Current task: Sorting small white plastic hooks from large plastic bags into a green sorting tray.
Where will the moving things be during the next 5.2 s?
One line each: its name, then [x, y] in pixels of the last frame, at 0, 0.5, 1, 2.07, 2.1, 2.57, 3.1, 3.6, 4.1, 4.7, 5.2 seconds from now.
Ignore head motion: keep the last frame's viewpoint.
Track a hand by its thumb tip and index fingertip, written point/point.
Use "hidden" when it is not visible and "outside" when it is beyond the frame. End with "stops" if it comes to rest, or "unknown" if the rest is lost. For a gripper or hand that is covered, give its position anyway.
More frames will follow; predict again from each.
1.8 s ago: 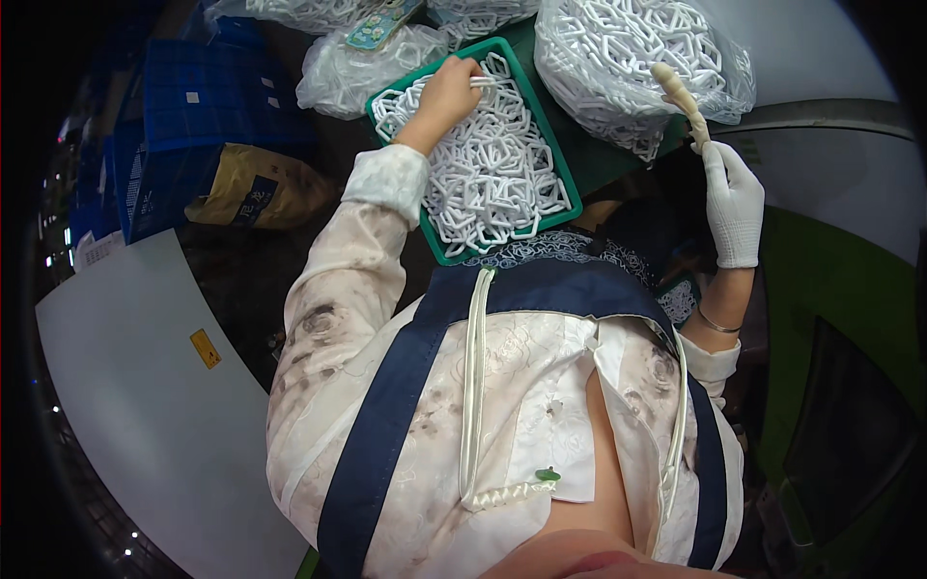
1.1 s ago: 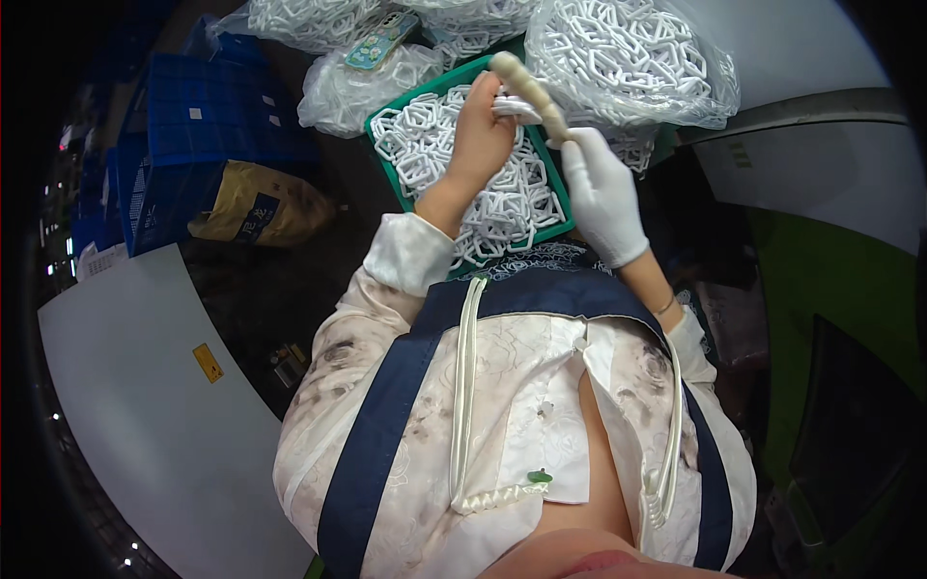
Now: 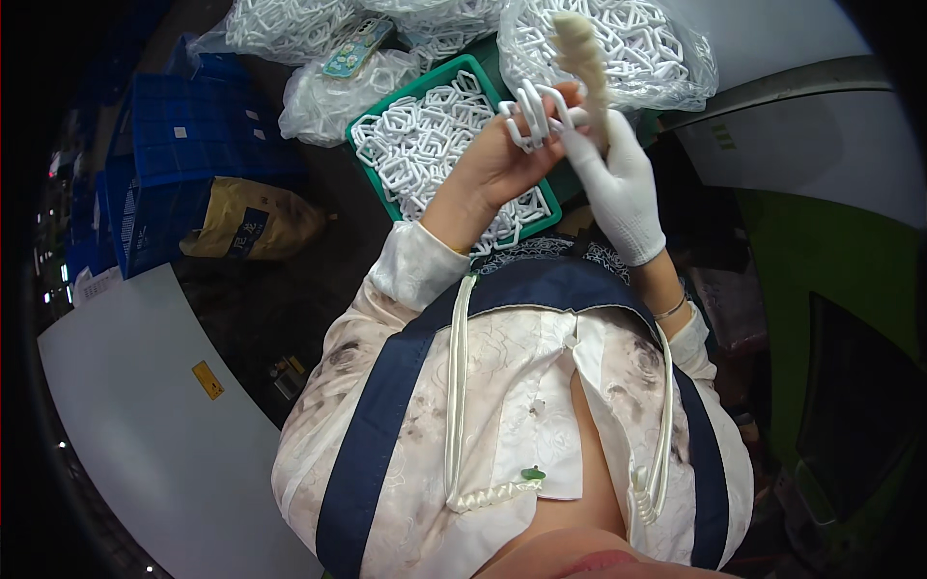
tape-wrapped trimming tool: [588, 69] [563, 64] [624, 66] [714, 108] [714, 107] [719, 110] [715, 110] [709, 106] [680, 98] [501, 104] [535, 87]
bunch of white plastic hooks: [539, 116] [519, 115] [500, 60] hidden hidden hidden hidden hidden hidden hidden hidden
bunch of white plastic hooks: hidden hidden hidden hidden hidden hidden hidden [469, 128] [450, 125] [488, 111] [540, 127]
left hand: [538, 94]/[571, 87] [540, 96]/[560, 77] [501, 45]/[511, 8] [512, 229]/[524, 209] [509, 231]/[522, 212] [504, 161]/[506, 147] [510, 216]/[516, 205] [476, 146]/[472, 122] [449, 133]/[448, 114] [477, 114]/[483, 93] [540, 127]/[551, 100]
right hand: [569, 133]/[571, 128] [544, 135]/[565, 112] [623, 116]/[609, 120] [693, 149]/[678, 151] [692, 150]/[678, 151] [698, 153]/[681, 153] [695, 151]/[679, 152] [692, 149]/[676, 149] [669, 140]/[656, 144] [538, 147]/[527, 149] [545, 152]/[556, 140]

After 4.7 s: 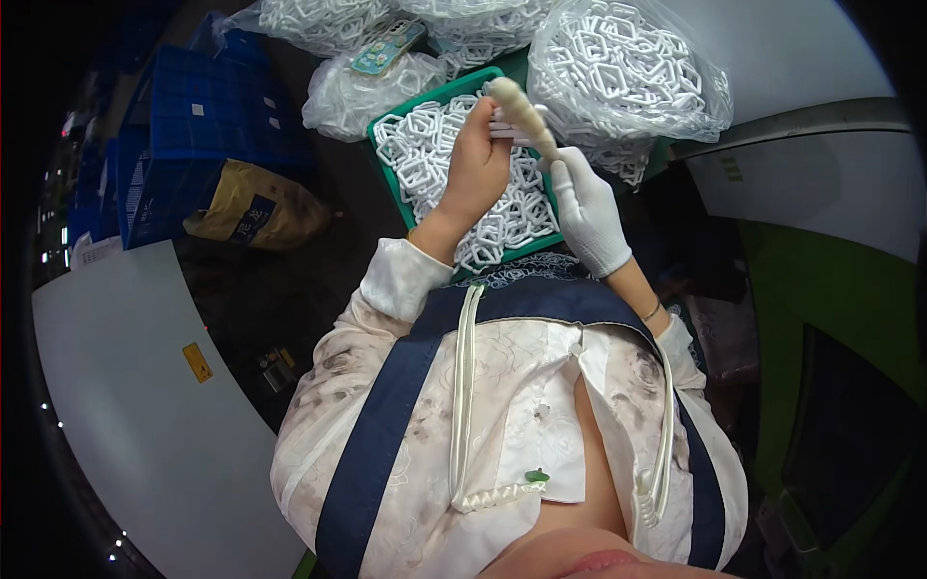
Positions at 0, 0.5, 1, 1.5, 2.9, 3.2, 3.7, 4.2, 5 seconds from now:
tape-wrapped trimming tool: [529, 119] [563, 106] [621, 97] [581, 86] [667, 79] [717, 85] [700, 98] [701, 114] [690, 112]
bunch of white plastic hooks: [514, 124] [563, 145] [554, 131] [564, 140] hidden hidden hidden hidden hidden
left hand: [503, 126]/[511, 106] [563, 145]/[576, 120] [562, 108]/[593, 104] [575, 128]/[601, 107] [413, 137]/[403, 107] [433, 131]/[431, 103] [396, 147]/[392, 127] [424, 170]/[417, 159] [456, 141]/[441, 135]
right hand: [560, 164]/[548, 165] [566, 170]/[576, 159] [597, 151]/[598, 145] [587, 143]/[607, 133] [691, 111]/[691, 109] [729, 122]/[727, 121] [714, 130]/[714, 129] [716, 156]/[711, 149] [704, 155]/[701, 148]

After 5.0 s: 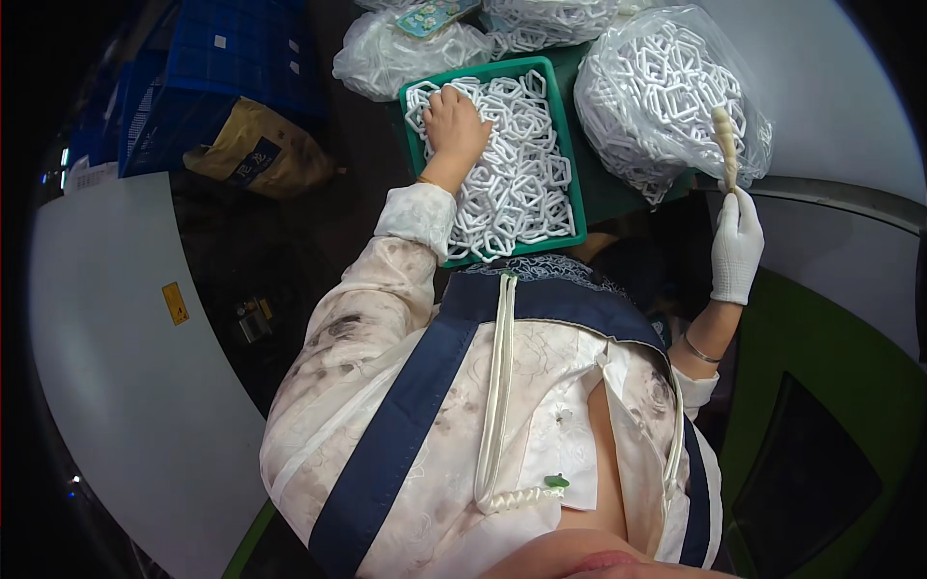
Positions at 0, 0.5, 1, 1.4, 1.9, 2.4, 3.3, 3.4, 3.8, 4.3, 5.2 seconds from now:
tape-wrapped trimming tool: [727, 149] [583, 109] [593, 110] [626, 134] [611, 153] [758, 175] [759, 210] [757, 208] [750, 205] [732, 195] [739, 119]
single white plastic hook: hidden [521, 121] [580, 141] [599, 151] [581, 128] [709, 73] hidden hidden hidden hidden hidden
left hand: [485, 122]/[471, 113] [527, 125]/[515, 116] [573, 139]/[571, 129] [588, 148]/[587, 138] [571, 122]/[590, 123] [691, 71]/[697, 53] [659, 103]/[672, 83] [655, 86]/[667, 62] [687, 122]/[686, 96] [659, 89]/[664, 78] [494, 150]/[490, 120]
right hand: [731, 193]/[729, 185] [592, 154]/[598, 139] [612, 164]/[604, 164] [639, 184]/[629, 185] [647, 197]/[638, 193] [734, 215]/[719, 209] [738, 243]/[727, 237] [738, 242]/[725, 236] [731, 245]/[719, 240] [724, 236]/[715, 231] [754, 148]/[755, 160]

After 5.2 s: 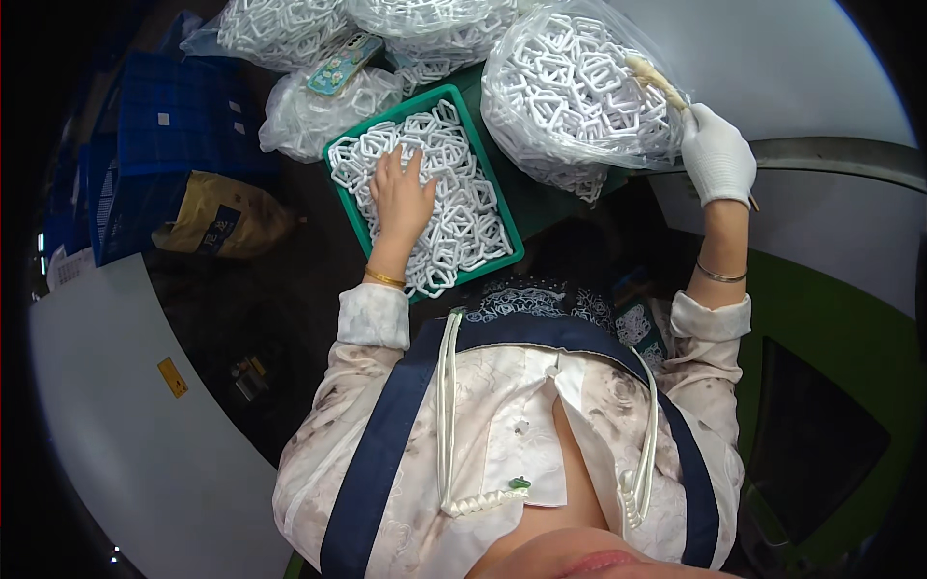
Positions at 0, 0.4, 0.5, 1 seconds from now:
tape-wrapped trimming tool: [663, 87] [662, 98] [666, 106] [665, 131]
left hand: [431, 179]/[420, 151] [434, 177]/[429, 168] [425, 168]/[419, 161] [447, 154]/[448, 140]
right hand: [685, 113]/[689, 124] [684, 136]/[686, 135] [689, 149]/[690, 144] [682, 173]/[678, 165]

